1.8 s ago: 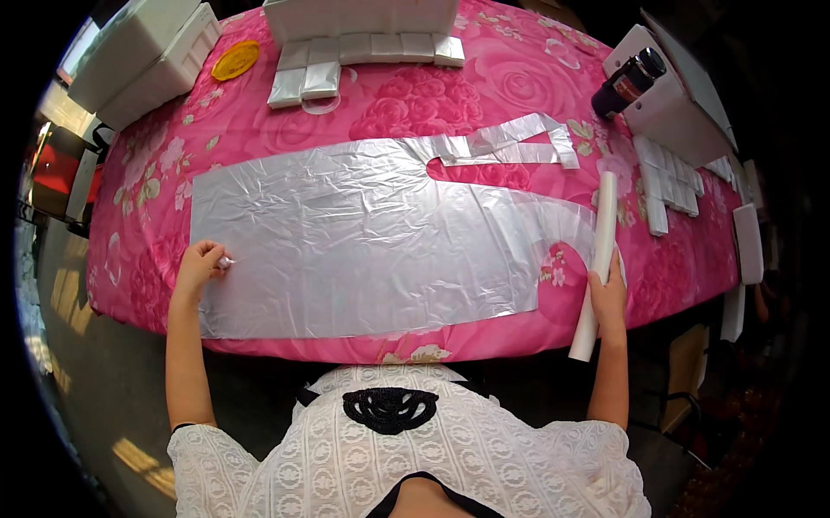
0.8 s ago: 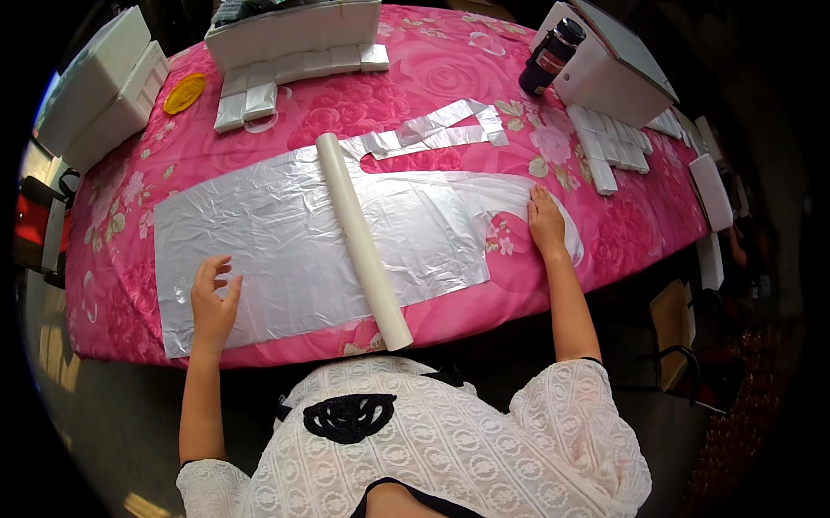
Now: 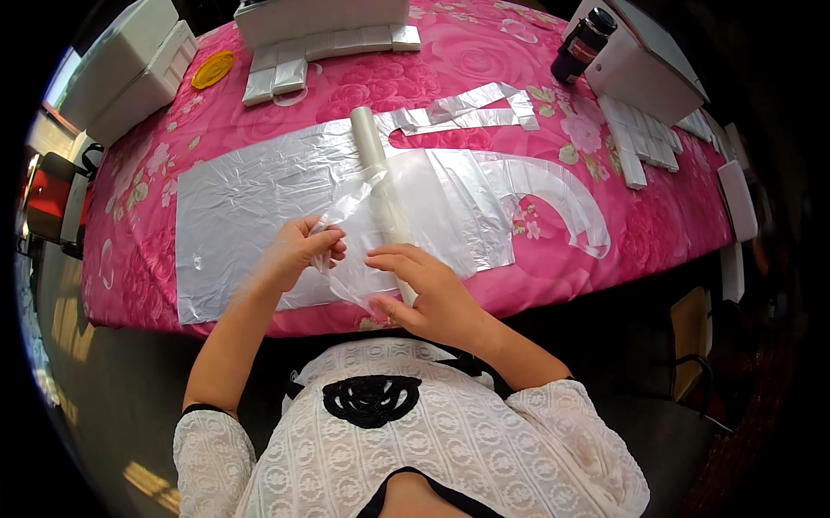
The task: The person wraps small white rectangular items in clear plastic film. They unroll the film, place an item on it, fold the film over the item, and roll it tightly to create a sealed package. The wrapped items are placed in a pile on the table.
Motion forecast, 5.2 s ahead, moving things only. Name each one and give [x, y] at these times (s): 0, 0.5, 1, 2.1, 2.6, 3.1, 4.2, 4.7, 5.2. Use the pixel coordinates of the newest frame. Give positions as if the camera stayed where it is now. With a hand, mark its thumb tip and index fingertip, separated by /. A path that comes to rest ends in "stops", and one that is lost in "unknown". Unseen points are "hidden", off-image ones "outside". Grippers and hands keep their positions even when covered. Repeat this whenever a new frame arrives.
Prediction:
white plastic tube: [386, 207] [393, 217] [398, 224] [237, 258] [214, 266] [260, 212] [319, 299] [311, 354] [363, 246]
translucent plastic apron sheet: [357, 223] [311, 230] [293, 228] [225, 242] [203, 246] [253, 183] [331, 266] [444, 186] [364, 225]
left hand: [338, 233]/[341, 234] [202, 254]/[203, 249] [378, 251]/[376, 210] [212, 349]/[199, 328] [240, 352]/[243, 338] [250, 353]/[295, 337] [303, 361]/[318, 356] [268, 408]/[282, 393] [334, 285]/[335, 242]
right hand: [372, 299]/[376, 263] [404, 319]/[429, 318] [407, 324]/[426, 322] [243, 266]/[227, 241] [192, 264]/[203, 214] [226, 204]/[233, 186] [360, 185]/[362, 190] [498, 121]/[499, 125] [381, 139]/[382, 141]

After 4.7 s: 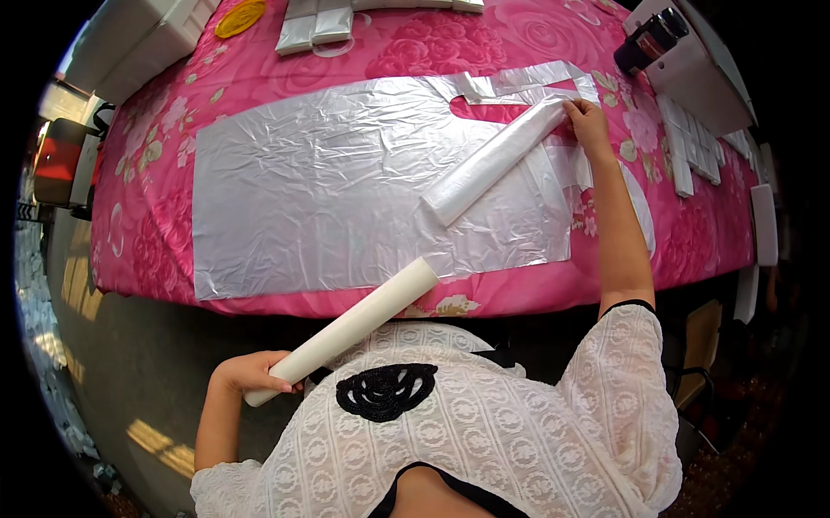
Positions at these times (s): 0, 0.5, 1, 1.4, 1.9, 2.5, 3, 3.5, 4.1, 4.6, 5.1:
white plastic tube: [344, 332] [418, 223] [419, 207] [526, 153] [420, 138] [417, 109] stops
translucent plastic apron sheet: [495, 161] [411, 195] [406, 190] [406, 206] [408, 215] [406, 216] [405, 174] [403, 180] [411, 206] [406, 184] [419, 182]
left hand: [294, 390]/[307, 370] [379, 263]/[386, 216] [420, 327]/[423, 267] [393, 321]/[424, 274] [413, 309]/[438, 282] [396, 298]/[416, 272] [389, 217]/[377, 180] [409, 263]/[406, 216] [399, 259]/[404, 240] [391, 195]/[375, 167] [440, 221]/[413, 156]
right hand: [562, 103]/[561, 107] [440, 103]/[439, 105] [423, 225]/[410, 189] [530, 170]/[532, 138] [431, 149]/[415, 123] [434, 268]/[410, 244] [424, 203]/[431, 210] [423, 213]/[423, 176] [440, 232]/[420, 225] [424, 182]/[432, 196] [425, 182]/[435, 199]

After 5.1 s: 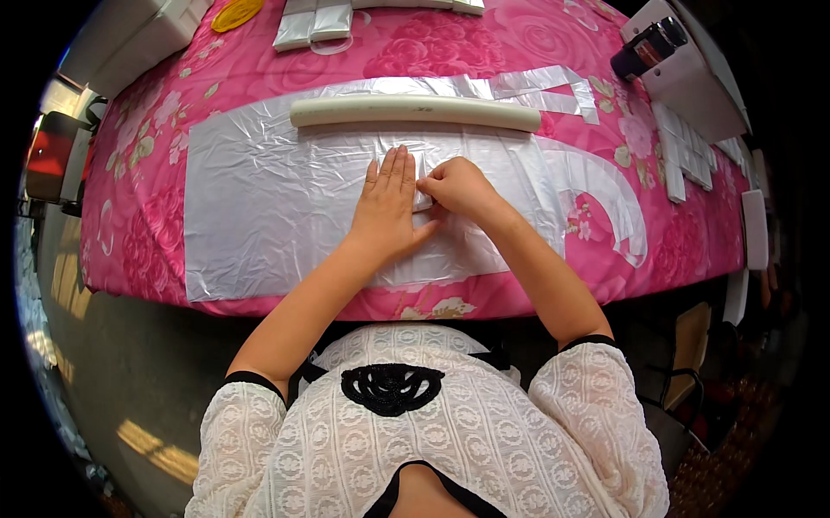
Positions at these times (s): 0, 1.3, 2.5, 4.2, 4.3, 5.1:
white plastic tube: [416, 109] [416, 109] [418, 116] [465, 212] [466, 214] [454, 211]
translucent plastic apron sheet: [415, 184] [343, 313] [376, 27] stops
translucent plastic apron sheet: [353, 181] [353, 181] [353, 181] [446, 207] [448, 210] [351, 190]
left hand: [435, 223]/[410, 157] [330, 325]/[328, 320] [325, 303]/[325, 282] [481, 260]/[475, 211] [482, 253]/[476, 213] [219, 211]/[215, 193]
right hand: [421, 184]/[431, 201] [349, 303]/[346, 292] [458, 130]/[459, 100] [601, 184]/[605, 184] [571, 196]/[577, 194] [454, 313]/[482, 308]

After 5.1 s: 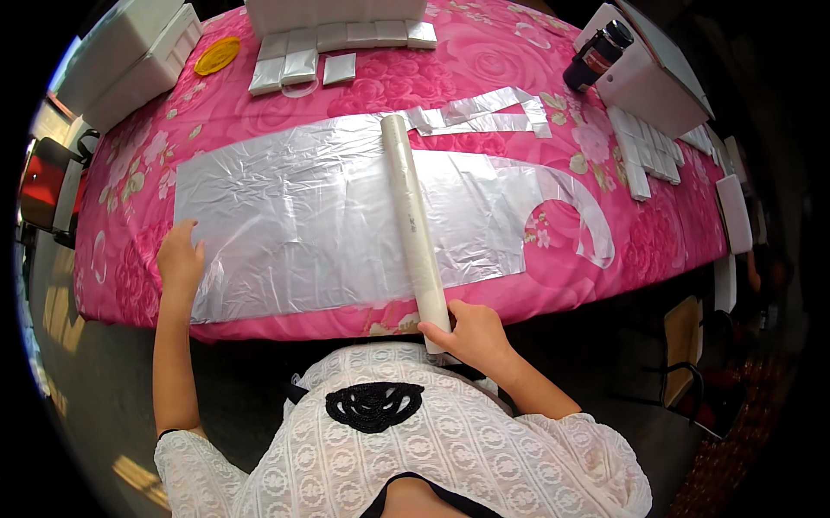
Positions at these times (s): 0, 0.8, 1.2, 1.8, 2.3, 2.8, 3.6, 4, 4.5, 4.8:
white plastic tube: [414, 233] [413, 234] [413, 234] [413, 234] [413, 234] [413, 234] [413, 234] [404, 235] [233, 257] [213, 250]
translucent plastic apron sheet: [324, 223] [319, 218] [314, 217] [316, 213] [310, 217] [310, 212] [277, 208] [262, 234] [226, 226] [212, 226]
left hand: [204, 243]/[200, 227] [396, 240]/[390, 199] [396, 242]/[389, 200] [399, 242]/[391, 201] [397, 241]/[390, 199] [400, 241]/[393, 199] [401, 238]/[391, 197] [345, 243]/[346, 202] [221, 334]/[212, 315] [245, 347]/[215, 330]
right hand: [422, 328]/[450, 323] [410, 231]/[429, 241] [422, 113]/[410, 119] [567, 84]/[555, 76] [404, 123]/[399, 138] [550, 60]/[535, 50] [291, 279]/[262, 241] [405, 268]/[385, 221] [232, 296]/[222, 270] [200, 290]/[183, 257]

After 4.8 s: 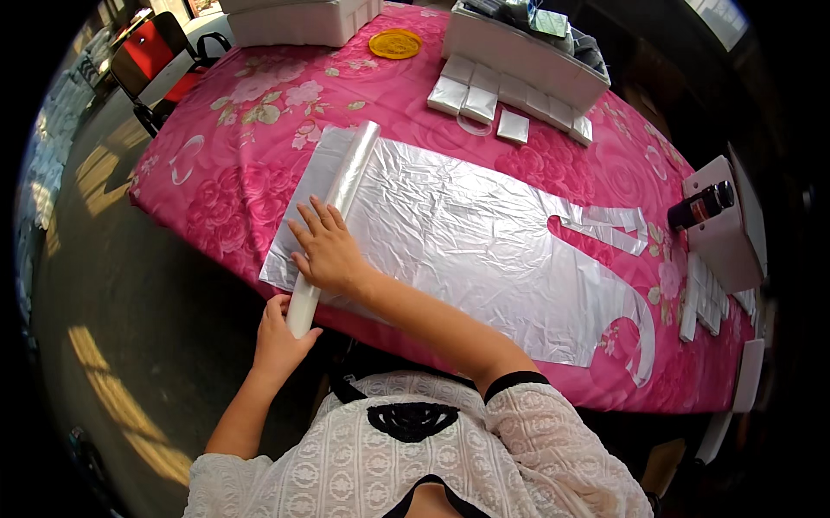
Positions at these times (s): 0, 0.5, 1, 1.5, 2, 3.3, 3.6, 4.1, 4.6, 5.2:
white plastic tube: [327, 225] [411, 229] [471, 242] [437, 279] [408, 332] [473, 300] [481, 285] [563, 265] [491, 298] [502, 210]
translucent plastic apron sheet: [336, 203] [434, 185] [507, 205] [479, 235] [448, 296] [474, 274] [484, 266] [478, 286] [479, 280] [478, 306]
left hand: [317, 330]/[291, 300] [351, 330]/[406, 332] [433, 367]/[432, 341] [422, 322]/[420, 318] [386, 367]/[389, 376] [454, 338]/[473, 311] [447, 383]/[471, 332] [450, 395]/[481, 346] [448, 371]/[478, 359] [441, 374]/[472, 362]
right hand: [296, 256]/[294, 216] [412, 194]/[401, 182] [478, 215]/[481, 198] [441, 252]/[455, 240] [526, 224]/[521, 226] [517, 217]/[517, 223] [524, 215]/[527, 211] [566, 291]/[575, 263] [516, 308]/[506, 283] [498, 319]/[478, 297]

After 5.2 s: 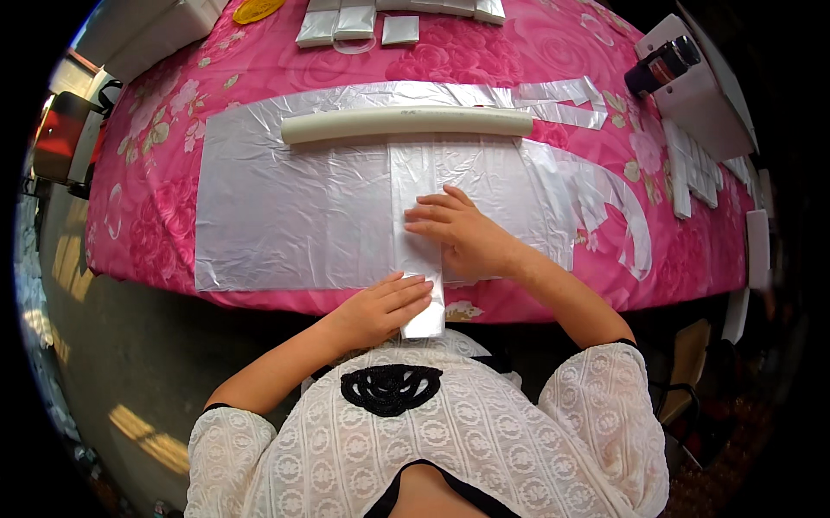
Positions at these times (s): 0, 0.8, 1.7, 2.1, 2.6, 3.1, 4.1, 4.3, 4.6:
translucent plastic apron sheet: [416, 236] [415, 186] [416, 185] [415, 234] [403, 213] [410, 206] [384, 236] [337, 320] [344, 283]
left hand: [402, 321]/[428, 300] [400, 237]/[394, 194] [401, 236]/[407, 224] [402, 294]/[411, 266] [395, 242]/[390, 213] [413, 232]/[395, 172] [341, 320]/[348, 320] [332, 326]/[339, 331] [330, 308]/[323, 297]
right hand: [445, 243]/[412, 226] [431, 212]/[436, 220] [443, 211]/[422, 189] [444, 256]/[423, 247] [432, 227]/[429, 222] [428, 210]/[435, 220] [354, 240]/[355, 196] [317, 320]/[300, 283] [360, 263]/[356, 253]

